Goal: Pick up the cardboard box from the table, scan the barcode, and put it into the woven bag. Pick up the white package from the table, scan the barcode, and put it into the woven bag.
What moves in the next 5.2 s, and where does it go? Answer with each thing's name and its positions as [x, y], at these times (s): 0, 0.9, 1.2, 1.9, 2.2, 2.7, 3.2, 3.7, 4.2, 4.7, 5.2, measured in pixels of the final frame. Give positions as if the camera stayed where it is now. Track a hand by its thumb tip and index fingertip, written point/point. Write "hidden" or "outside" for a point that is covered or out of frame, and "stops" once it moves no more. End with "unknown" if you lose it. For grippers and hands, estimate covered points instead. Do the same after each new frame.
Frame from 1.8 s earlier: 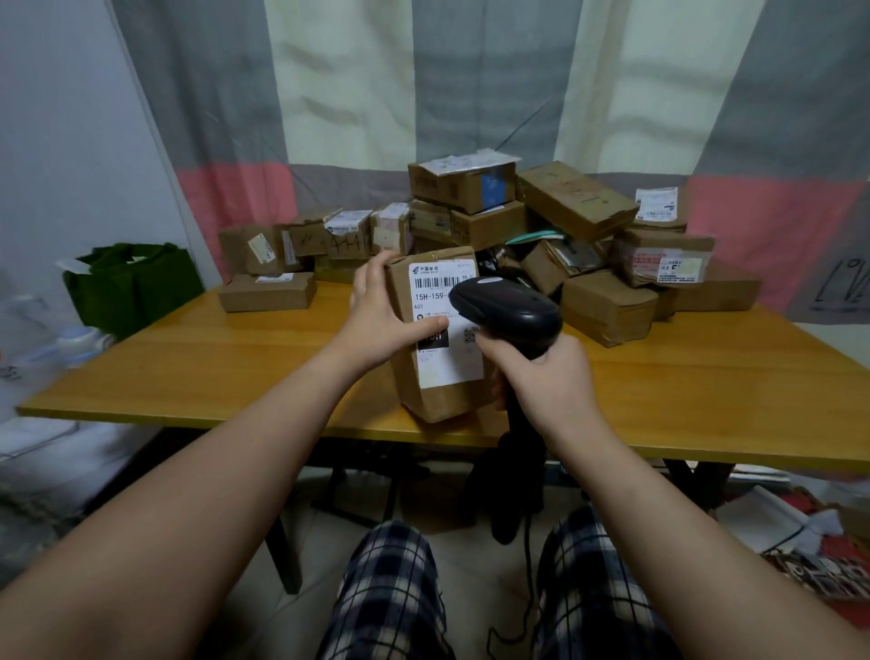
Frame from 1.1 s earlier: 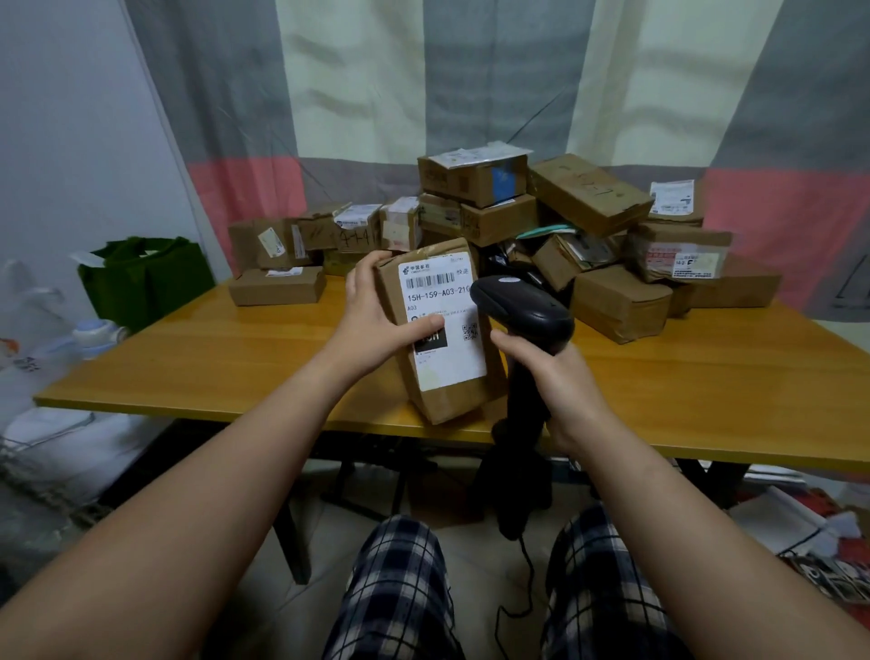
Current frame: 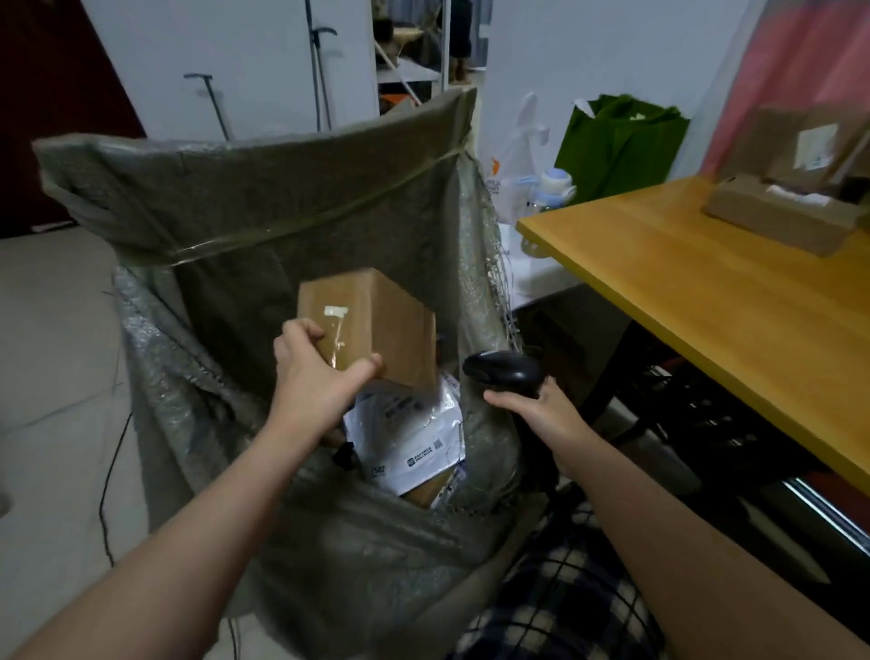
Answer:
black barcode scanner: [506, 374] [531, 264] [556, 319] [633, 411] outside hidden hidden outside outside outside outside
cardboard box with 159 label: [370, 331] [292, 391] [264, 414] hidden hidden hidden hidden hidden hidden hidden hidden
large gray-green woven bag: [306, 381] [305, 400] [323, 426] [489, 320] stops
left hand: [374, 356]/[322, 331] [428, 314]/[428, 317] [455, 358]/[456, 360] [541, 471]/[525, 453] [750, 414]/[725, 384] outside outside outside outside outside outside
right hand: [473, 392]/[488, 379] [504, 311]/[511, 289] [527, 373]/[528, 352] [608, 441]/[620, 426] [830, 420]/outside unknown

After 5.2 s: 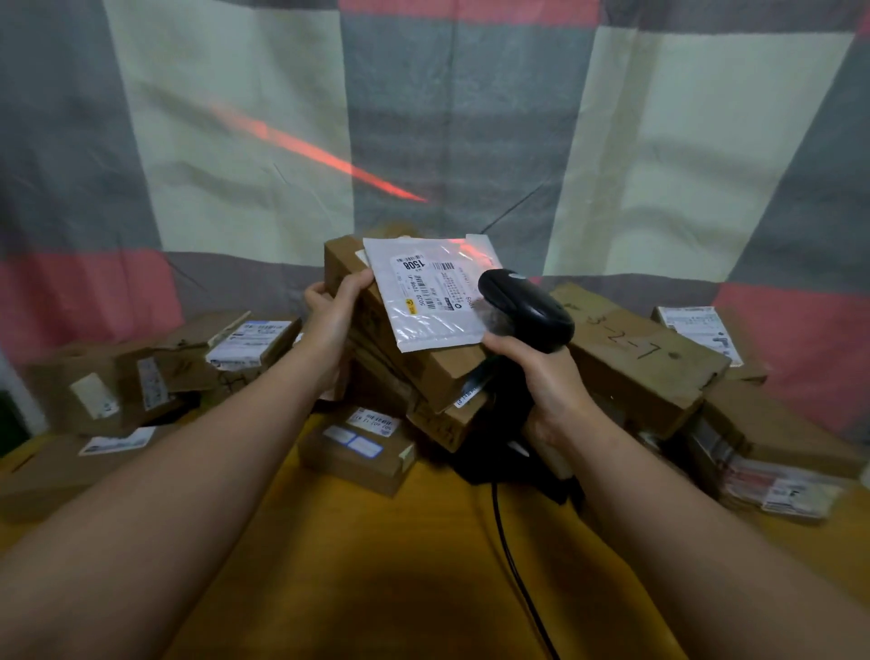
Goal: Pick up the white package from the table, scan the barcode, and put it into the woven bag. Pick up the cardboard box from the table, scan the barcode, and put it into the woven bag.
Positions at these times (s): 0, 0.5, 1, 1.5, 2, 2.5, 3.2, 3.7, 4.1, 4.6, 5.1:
black barcode scanner: [527, 313] [528, 514] [493, 565] [442, 581] outside outside outside outside hidden hidden hidden
white flat package: [432, 291] [365, 449] [338, 501] [335, 469] [192, 528] outside outside outside hidden hidden hidden
cardboard box with blue tape and 032 label: [415, 347] [319, 600] outside outside stops
long narrow cardboard box: [453, 411] outside outside outside stops
small cardboard box marked 2-3-3: [383, 377] [288, 640] outside [264, 637] stops
left hand: [370, 272]/[338, 286] [225, 500]/[169, 516] [174, 659]/[101, 570] [279, 592]/[249, 587] outside outside outside outside unknown
right hand: [480, 342]/[488, 317] [463, 591]/[456, 529] [436, 635]/[460, 565] outside/[426, 567] outside outside outside outside unknown

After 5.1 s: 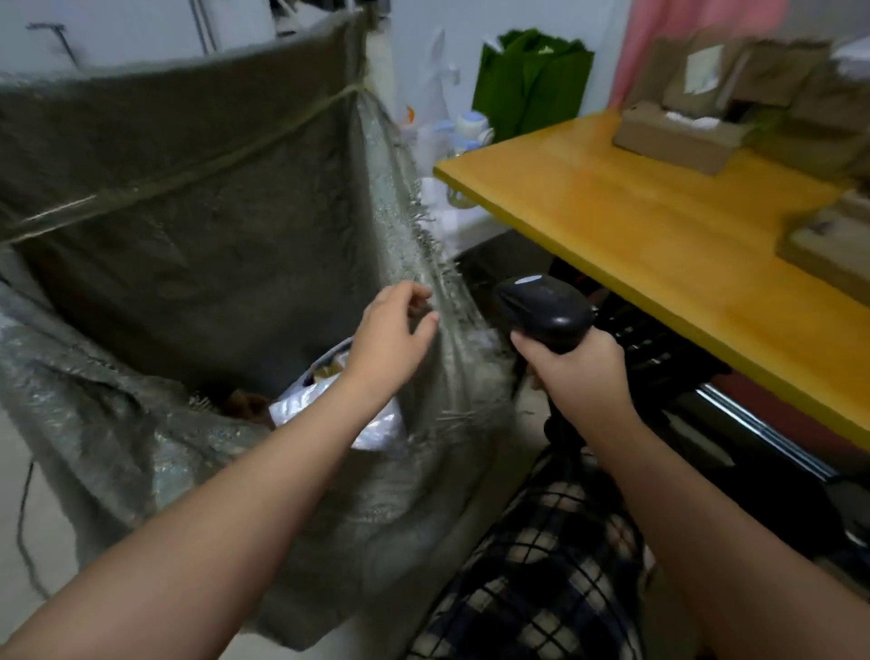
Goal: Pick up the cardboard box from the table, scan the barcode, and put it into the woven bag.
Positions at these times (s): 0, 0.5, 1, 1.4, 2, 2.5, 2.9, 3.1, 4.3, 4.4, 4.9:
black barcode scanner: [545, 313] outside outside outside outside outside outside outside [445, 324] [445, 338] [547, 307]
cardboard box with blue tape and 032 label: outside outside outside outside outside outside outside outside [288, 279] [281, 310] [392, 350]
large gray-green woven bag: [245, 333] [245, 333] [245, 333] [245, 333] [245, 333] [245, 333] [245, 333] [245, 333] [245, 333] [245, 333] [257, 319]
left hand: [433, 313]/[428, 297] outside outside outside outside outside/[869, 176] outside outside [298, 310]/[227, 269] [292, 334]/[228, 298] [399, 369]/[361, 335]
right hand: [512, 330]/[528, 334] outside outside outside outside outside outside outside [430, 354]/[452, 339] [425, 367]/[448, 355] [528, 346]/[538, 305]

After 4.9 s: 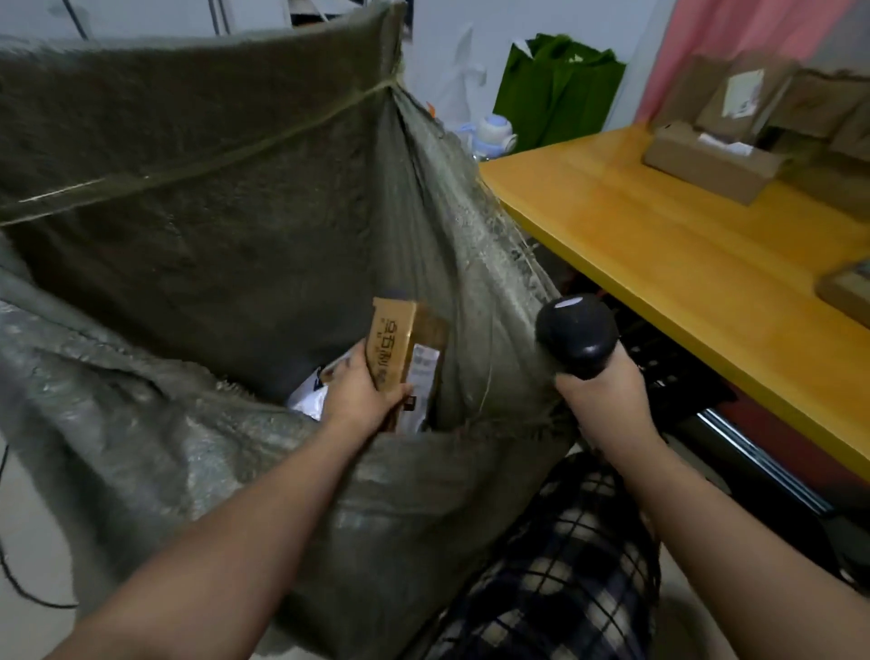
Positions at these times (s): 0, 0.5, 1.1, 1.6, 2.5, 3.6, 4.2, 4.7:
black barcode scanner: [576, 335] [553, 355] outside outside outside outside outside outside
cardboard box with blue tape and 032 label: [405, 365] [385, 390] hidden hidden hidden hidden hidden hidden
large gray-green woven bag: [272, 333] [290, 336] [229, 332] stops
left hand: [411, 385]/[372, 345] [402, 393]/[373, 365] [859, 404]/[859, 350] outside outside outside outside outside
right hand: [554, 374]/[566, 330] [541, 387]/[551, 356] outside outside outside outside outside outside

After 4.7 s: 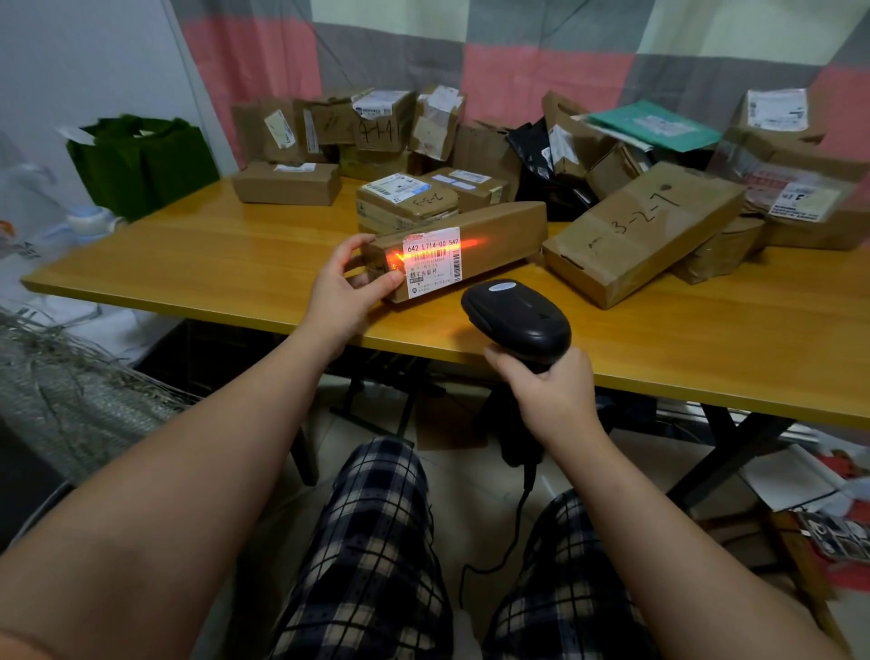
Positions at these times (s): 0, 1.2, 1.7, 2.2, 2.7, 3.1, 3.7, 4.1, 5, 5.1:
black barcode scanner: [518, 324] [387, 207] outside outside [30, 471] [142, 367] [517, 236] [513, 213] [536, 225] [543, 212]
long narrow cardboard box: [455, 249] [316, 173] outside outside outside outside stops
small cardboard box marked 2-3-3: [406, 203] [406, 203] [406, 203] [406, 203] [406, 203] [406, 203] [406, 203] [419, 221] [439, 248] [441, 249]
left hand: [398, 274]/[376, 232] [258, 244]/[208, 191] outside outside outside [59, 407]/[43, 386] [419, 243]/[401, 212] [415, 192]/[391, 172] [413, 239]/[393, 226] [419, 250]/[392, 241]
right hand: [481, 348]/[496, 340] [352, 245]/[357, 230] outside outside [20, 506]/[41, 510] [117, 403]/[136, 405] [485, 247]/[494, 246] [481, 231]/[484, 243] [492, 238]/[493, 238] [498, 227]/[500, 222]

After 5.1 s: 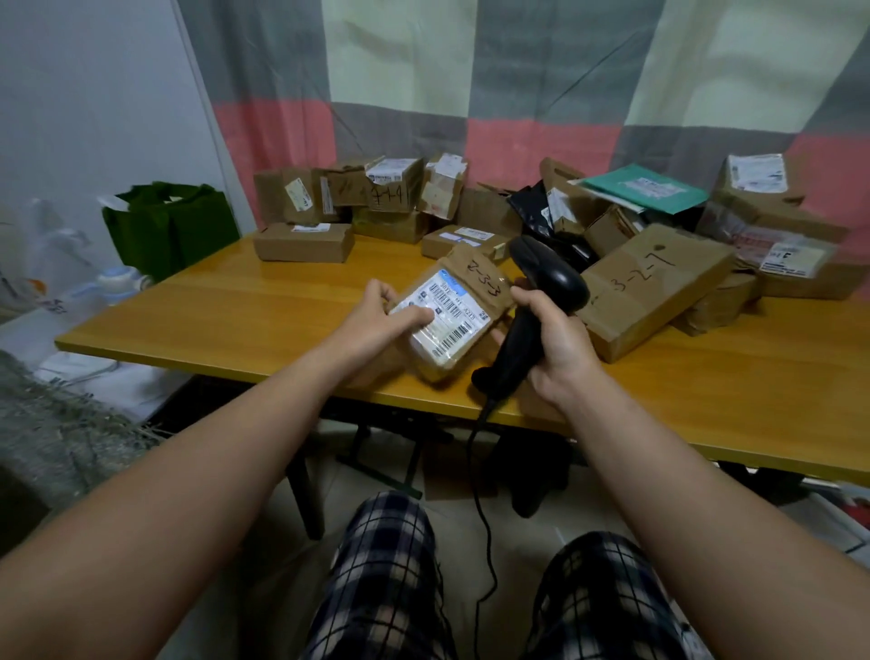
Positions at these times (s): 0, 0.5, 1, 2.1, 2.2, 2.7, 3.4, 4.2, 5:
black barcode scanner: [546, 278] [497, 335] [483, 347] [78, 500] [73, 513] [188, 463] [346, 375] [735, 312] [567, 259]
small cardboard box marked 2-3-3: [451, 310] [404, 294] [403, 293] outside outside [49, 562] [3, 595] hidden hidden
flat cardboard box marked 3-2-7: [650, 288] [650, 288] [650, 288] [650, 288] [650, 288] [650, 288] [650, 288] [643, 284] [504, 283]
left hand: [431, 313]/[406, 304] [409, 339]/[380, 311] [406, 336]/[372, 307] outside outside [89, 572]/[24, 573] [248, 419]/[228, 384] [639, 345]/[593, 278] [474, 249]/[482, 239]
right hand: [505, 292]/[507, 286] [466, 357]/[474, 362] [456, 373]/[464, 370] [54, 550]/[76, 543] [55, 559]/[82, 555] [163, 494]/[188, 479] [328, 404]/[346, 410] [693, 317]/[698, 334] [541, 263]/[551, 257]

